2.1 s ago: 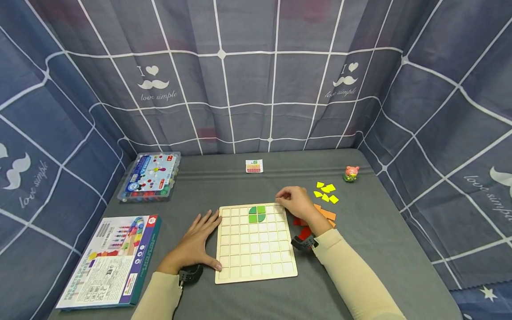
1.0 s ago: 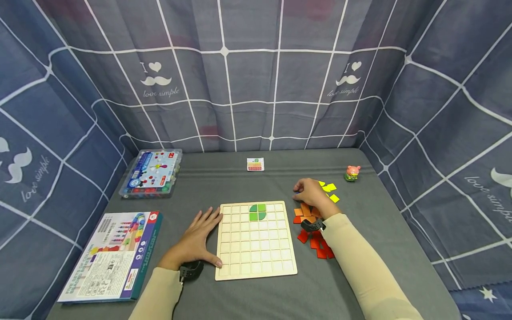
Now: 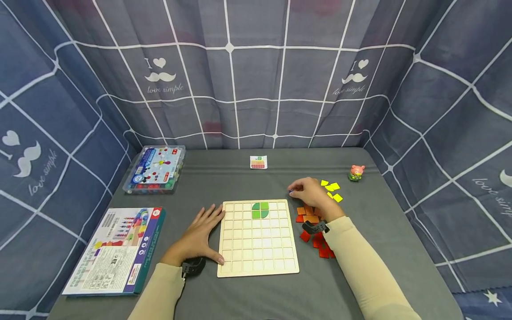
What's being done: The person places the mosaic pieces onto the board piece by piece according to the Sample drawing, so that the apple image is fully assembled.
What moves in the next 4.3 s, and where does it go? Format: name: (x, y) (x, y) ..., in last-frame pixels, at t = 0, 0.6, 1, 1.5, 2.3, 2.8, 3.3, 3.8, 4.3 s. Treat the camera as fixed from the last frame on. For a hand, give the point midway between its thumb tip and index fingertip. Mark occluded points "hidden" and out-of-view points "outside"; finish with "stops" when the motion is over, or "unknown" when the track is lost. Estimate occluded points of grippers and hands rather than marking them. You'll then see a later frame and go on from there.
dark blue mosaic piece: (290, 192) (251, 206) (246, 212) (245, 216) stops
right hand: (287, 193) (250, 209) (243, 214) (243, 219) (243, 217) (285, 191) (322, 185) stops

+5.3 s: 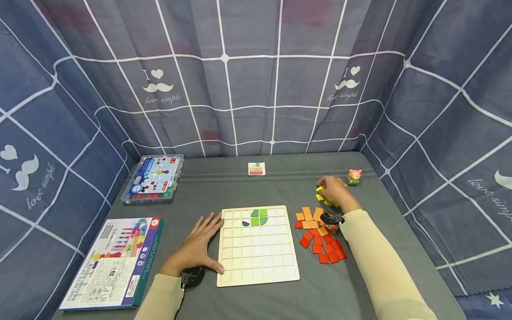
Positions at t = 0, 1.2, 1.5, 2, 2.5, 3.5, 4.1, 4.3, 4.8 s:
yellow mosaic piece: (320, 188) (286, 200) (262, 212) (236, 227) (232, 231) (227, 232) stops
right hand: (317, 190) (282, 199) (261, 213) (235, 228) (230, 231) (225, 232) (224, 233) (223, 234) (231, 231)

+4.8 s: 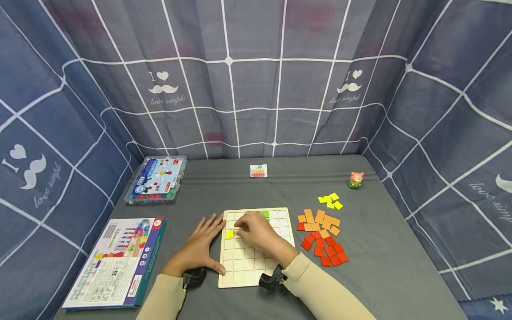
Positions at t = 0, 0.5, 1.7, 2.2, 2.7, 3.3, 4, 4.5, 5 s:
yellow mosaic piece: (338, 205) (338, 205) (338, 205) (337, 201) (306, 201) (247, 229) (237, 233) stops
right hand: (233, 232) (280, 208) (338, 207) (339, 204) (307, 205) (246, 232) (235, 237) (241, 228) (325, 188)

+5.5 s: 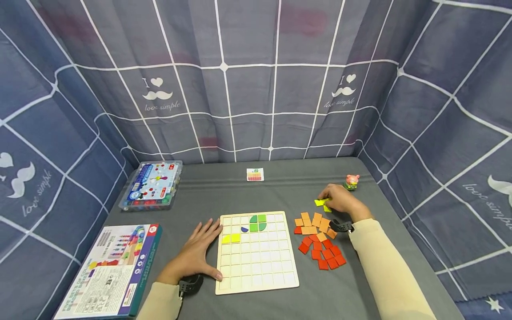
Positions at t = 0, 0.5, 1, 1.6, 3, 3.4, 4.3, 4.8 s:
yellow mosaic piece: (323, 201) (323, 201) (308, 199) (294, 201) (263, 217) (256, 223) (243, 236) (242, 236)
right hand: (322, 202) (323, 203) (308, 199) (292, 202) (263, 218) (253, 225) (240, 239) (239, 240)

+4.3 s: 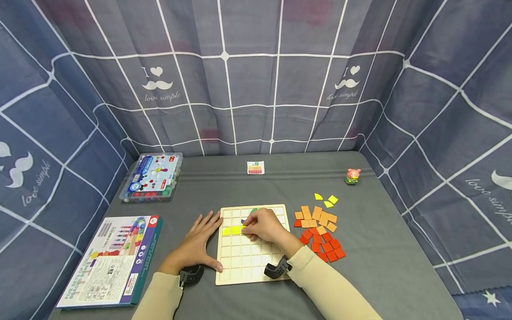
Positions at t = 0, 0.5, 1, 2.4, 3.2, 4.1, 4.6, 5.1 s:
right hand: (240, 232) (240, 233) (240, 233) (243, 234) (297, 191) (315, 199) stops

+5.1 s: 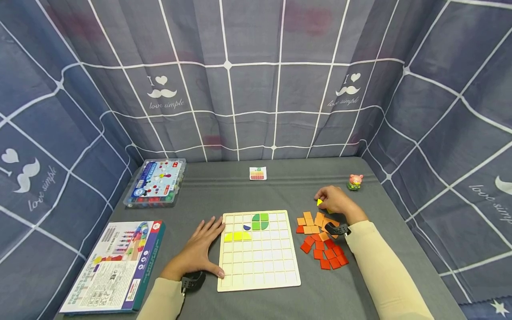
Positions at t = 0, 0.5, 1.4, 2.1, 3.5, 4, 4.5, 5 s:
yellow mosaic piece: (319, 202) (319, 203) (317, 203) (311, 203) (277, 211) (269, 217) (261, 216) (259, 225)
right hand: (317, 205) (317, 205) (316, 201) (310, 200) (274, 211) (265, 219) (258, 216) (256, 226)

